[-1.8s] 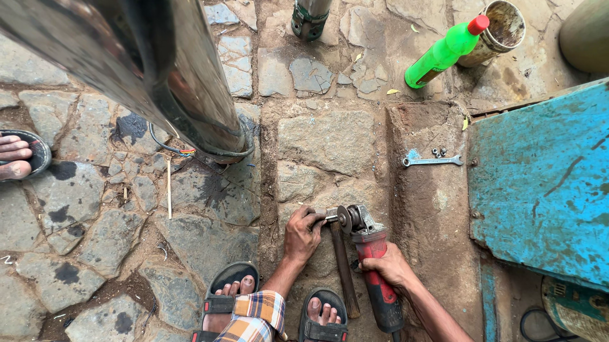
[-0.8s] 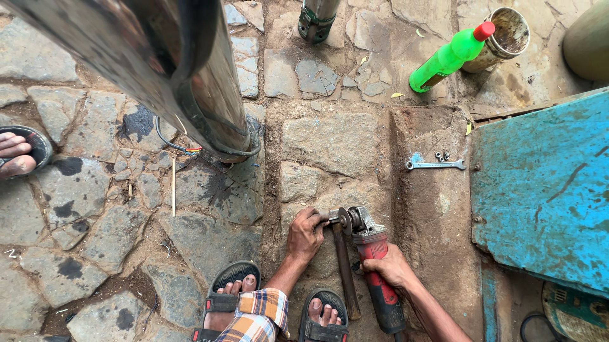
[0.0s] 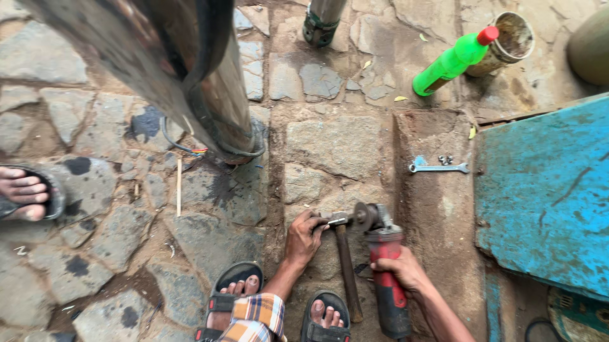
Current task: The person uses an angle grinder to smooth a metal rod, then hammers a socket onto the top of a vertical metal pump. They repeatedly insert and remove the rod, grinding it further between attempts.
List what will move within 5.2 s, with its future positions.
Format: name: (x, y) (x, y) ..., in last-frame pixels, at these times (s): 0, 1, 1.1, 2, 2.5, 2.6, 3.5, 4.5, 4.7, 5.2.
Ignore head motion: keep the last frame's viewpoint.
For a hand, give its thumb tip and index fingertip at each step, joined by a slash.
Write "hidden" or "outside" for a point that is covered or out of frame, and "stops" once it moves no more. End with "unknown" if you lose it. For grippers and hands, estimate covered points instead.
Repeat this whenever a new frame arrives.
red and black angle grinder: (386, 266) (398, 251) (399, 252) (417, 260) (438, 275) (436, 276) (451, 253) (449, 245) stops
small thin metal rod: (336, 221) (195, 165) (194, 167) (208, 164) (208, 164) (208, 164) (208, 164) (203, 156) (206, 163) (235, 169)
left hand: (324, 226)/(323, 220) (194, 173)/(191, 174) (196, 173)/(192, 173) (398, 334)/(425, 332) (411, 340)/(434, 324) (410, 340)/(416, 300) (420, 307)/(405, 285) (201, 165)/(198, 168) (206, 175)/(203, 181) (234, 177)/(230, 170)
right hand: (377, 266)/(378, 259) (392, 264)/(389, 256) (392, 265)/(389, 256) (413, 263)/(403, 255) (433, 267)/(418, 256) (441, 269)/(424, 253) (435, 259)/(460, 244) (432, 257)/(459, 242) stops

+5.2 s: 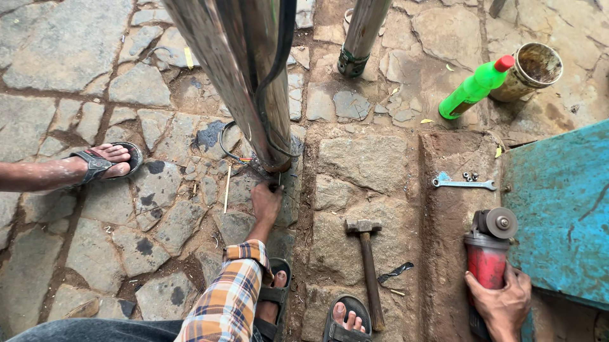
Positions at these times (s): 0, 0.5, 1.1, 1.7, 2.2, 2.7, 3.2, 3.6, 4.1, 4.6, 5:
small thin metal rod: (279, 180) (287, 172) (286, 174) (287, 173) (288, 173) (288, 172) (289, 173) (288, 173) (392, 256) (393, 272) (395, 283)
left hand: (278, 187)/(275, 180) (284, 180)/(283, 175) (276, 181)/(273, 178) (283, 181)/(273, 181) (283, 182)/(274, 181) (283, 183)/(274, 186) (283, 182)/(274, 184) (287, 181)/(276, 183) (379, 264)/(381, 256) (383, 274)/(386, 270) (388, 282)/(390, 276)
right hand: (467, 276)/(500, 265) (469, 276)/(501, 266) (470, 278)/(503, 265) (471, 277)/(504, 265) (471, 278)/(506, 264) (471, 278)/(506, 264) (472, 279)/(508, 264) (473, 278)/(509, 265) (409, 268)/(412, 259) (406, 276)/(406, 275) (421, 280)/(414, 281)

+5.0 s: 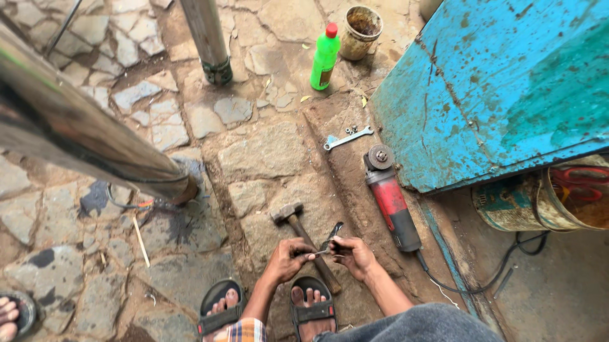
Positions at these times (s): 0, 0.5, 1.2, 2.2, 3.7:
small thin metal rod: (322, 252) (302, 245) (308, 225) (307, 280) (307, 280)
left hand: (312, 255)/(313, 249) (305, 244)/(300, 253) (316, 220)/(308, 231) (235, 281)/(283, 165) (187, 223)/(245, 179)
right hand: (340, 237)/(335, 241) (336, 267)/(336, 275) (381, 271)/(374, 282) (316, 271)/(289, 182) (261, 277)/(259, 264)

